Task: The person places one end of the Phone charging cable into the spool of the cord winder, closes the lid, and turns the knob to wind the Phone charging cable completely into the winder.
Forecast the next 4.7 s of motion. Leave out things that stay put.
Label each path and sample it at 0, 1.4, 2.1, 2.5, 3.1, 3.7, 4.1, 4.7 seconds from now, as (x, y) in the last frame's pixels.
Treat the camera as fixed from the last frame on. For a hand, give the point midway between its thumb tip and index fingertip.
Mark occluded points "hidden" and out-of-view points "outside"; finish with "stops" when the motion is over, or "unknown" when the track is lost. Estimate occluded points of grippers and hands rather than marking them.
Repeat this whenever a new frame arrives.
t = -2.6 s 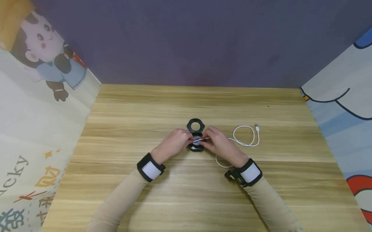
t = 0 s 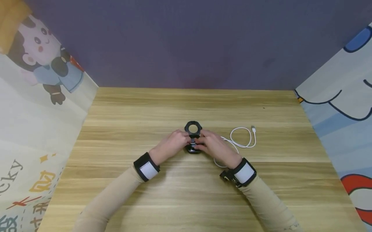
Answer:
white phone charging cable: (231, 141) (231, 141) (231, 140) (231, 140) (232, 140) (232, 140) (232, 139) (231, 132)
right hand: (196, 147) (204, 144) (205, 144) (206, 143) (206, 144) (207, 144) (207, 142) (201, 133)

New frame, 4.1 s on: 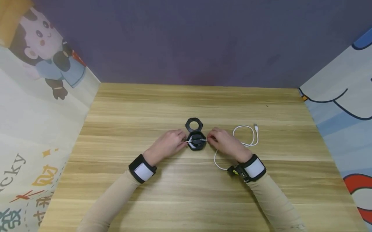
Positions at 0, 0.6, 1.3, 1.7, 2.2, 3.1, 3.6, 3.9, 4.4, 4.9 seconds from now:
white phone charging cable: (234, 137) (234, 130) (235, 129) (236, 128) (237, 128) (237, 127) (237, 127) (235, 129) (234, 132) (233, 136)
left hand: (187, 143) (186, 144) (186, 145) (186, 145) (196, 145) (195, 144) (195, 144) (196, 142) (194, 144) (193, 145)
right hand: (210, 140) (204, 130) (197, 121) (194, 120) (195, 120) (194, 115) (196, 118) (196, 121) (198, 128) (198, 134)

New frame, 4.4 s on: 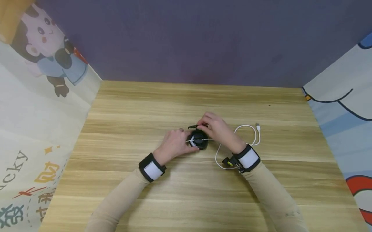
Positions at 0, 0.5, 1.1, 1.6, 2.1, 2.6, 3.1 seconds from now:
right hand: (199, 127) (200, 133) (199, 139) (200, 143) (199, 147) stops

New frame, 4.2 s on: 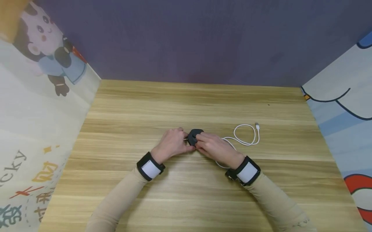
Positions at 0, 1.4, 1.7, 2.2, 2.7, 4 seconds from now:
black cord winder: (195, 137) (199, 138) (199, 138) (199, 136) (201, 132) (207, 120)
white phone charging cable: (234, 139) (235, 137) (235, 137) (234, 137) (235, 136) (221, 156)
left hand: (192, 145) (192, 144) (191, 144) (192, 142) (194, 138) (195, 125)
right hand: (199, 150) (198, 138) (198, 138) (199, 136) (201, 132) (207, 121)

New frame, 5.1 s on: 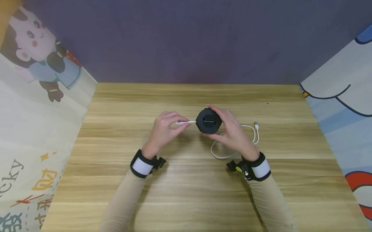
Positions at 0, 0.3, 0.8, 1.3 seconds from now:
black cord winder: (209, 121) (216, 117) (219, 116) (222, 114)
white phone charging cable: (220, 157) (218, 152) (219, 149) (200, 112)
left hand: (190, 123) (183, 119) (180, 117) (176, 115)
right hand: (209, 121) (217, 118) (221, 117) (223, 115)

